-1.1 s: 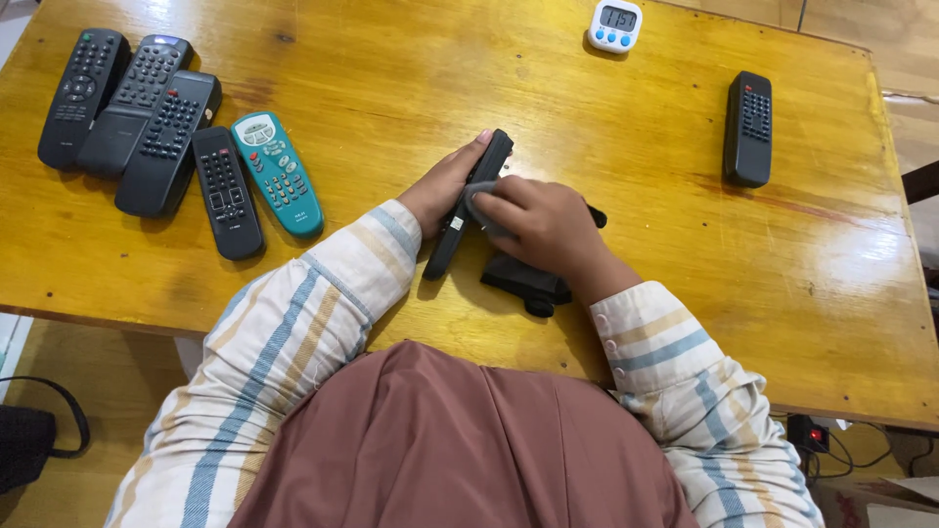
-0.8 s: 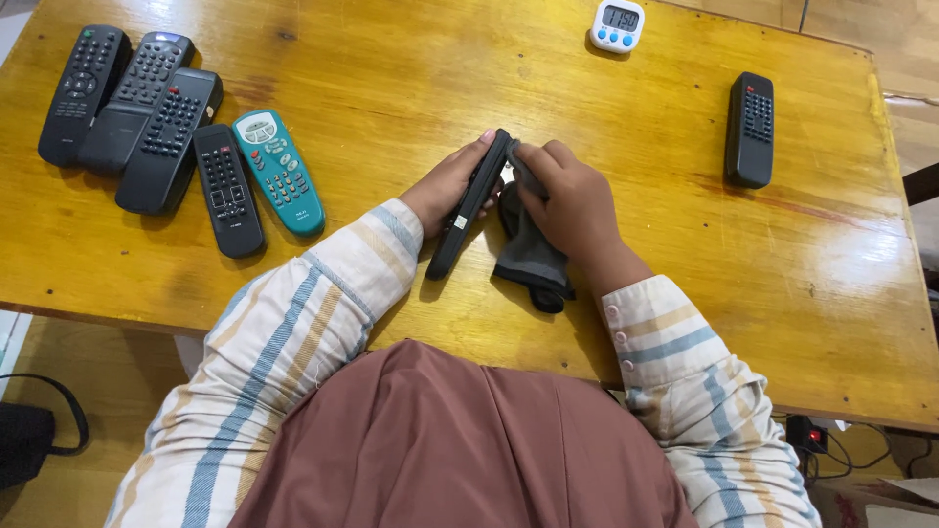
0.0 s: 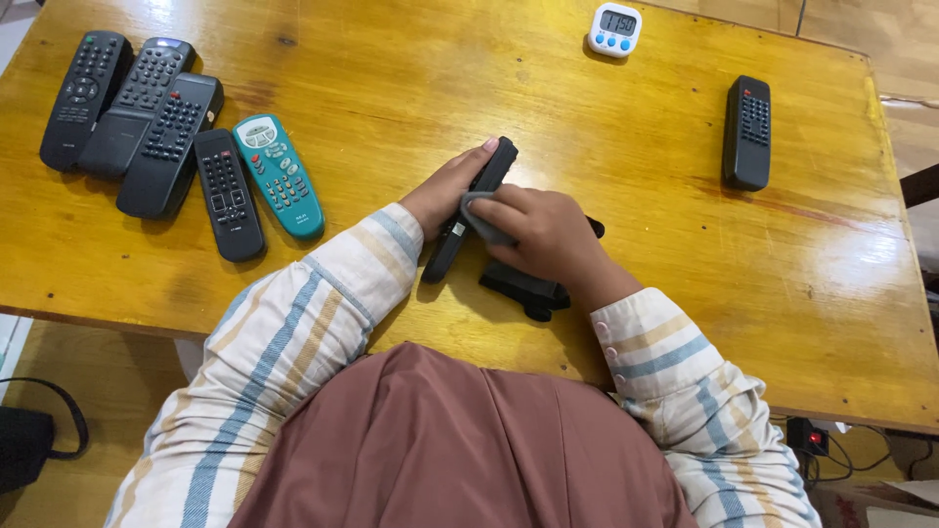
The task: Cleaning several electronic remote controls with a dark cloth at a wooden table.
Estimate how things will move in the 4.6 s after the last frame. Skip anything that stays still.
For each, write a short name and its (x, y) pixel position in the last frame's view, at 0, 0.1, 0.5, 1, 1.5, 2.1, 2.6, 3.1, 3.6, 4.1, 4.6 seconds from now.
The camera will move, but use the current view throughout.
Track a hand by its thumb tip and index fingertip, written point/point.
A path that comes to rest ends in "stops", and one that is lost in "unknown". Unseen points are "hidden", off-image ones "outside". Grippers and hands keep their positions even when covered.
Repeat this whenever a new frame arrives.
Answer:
dark grey cloth: (528, 270) (528, 270) (529, 263) (528, 254) stops
right hand: (492, 247)/(472, 206) (492, 246)/(472, 205) (499, 228)/(484, 195) (506, 209)/(497, 170) (507, 200)/(507, 163) (506, 215)/(493, 183) (513, 199)/(504, 169) (512, 198)/(509, 166) (511, 203)/(507, 167) (508, 201)/(503, 172) (512, 192)/(512, 171)

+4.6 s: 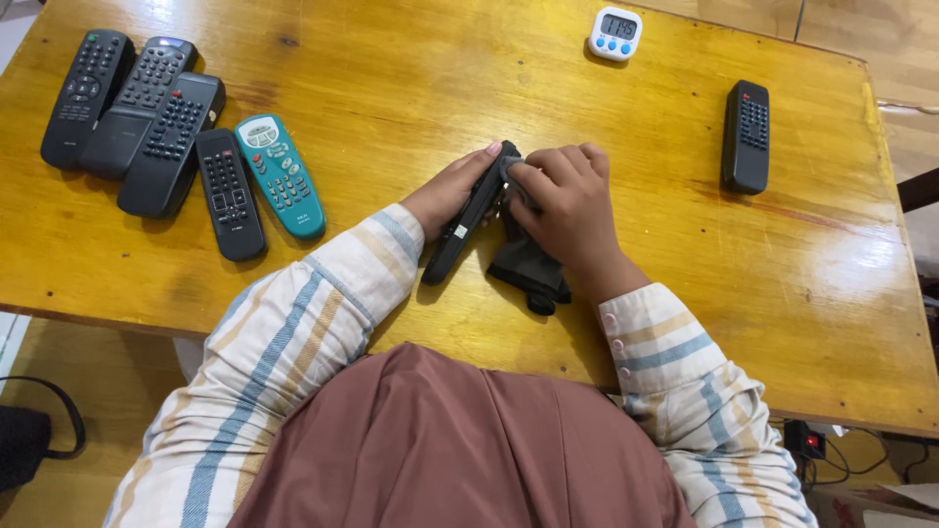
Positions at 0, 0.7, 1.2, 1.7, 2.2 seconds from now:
dark grey cloth: (528, 254) (531, 273) stops
right hand: (514, 194)/(513, 172) (488, 237)/(484, 222) (486, 240)/(479, 223) (486, 232)/(483, 217) (491, 229)/(487, 210)

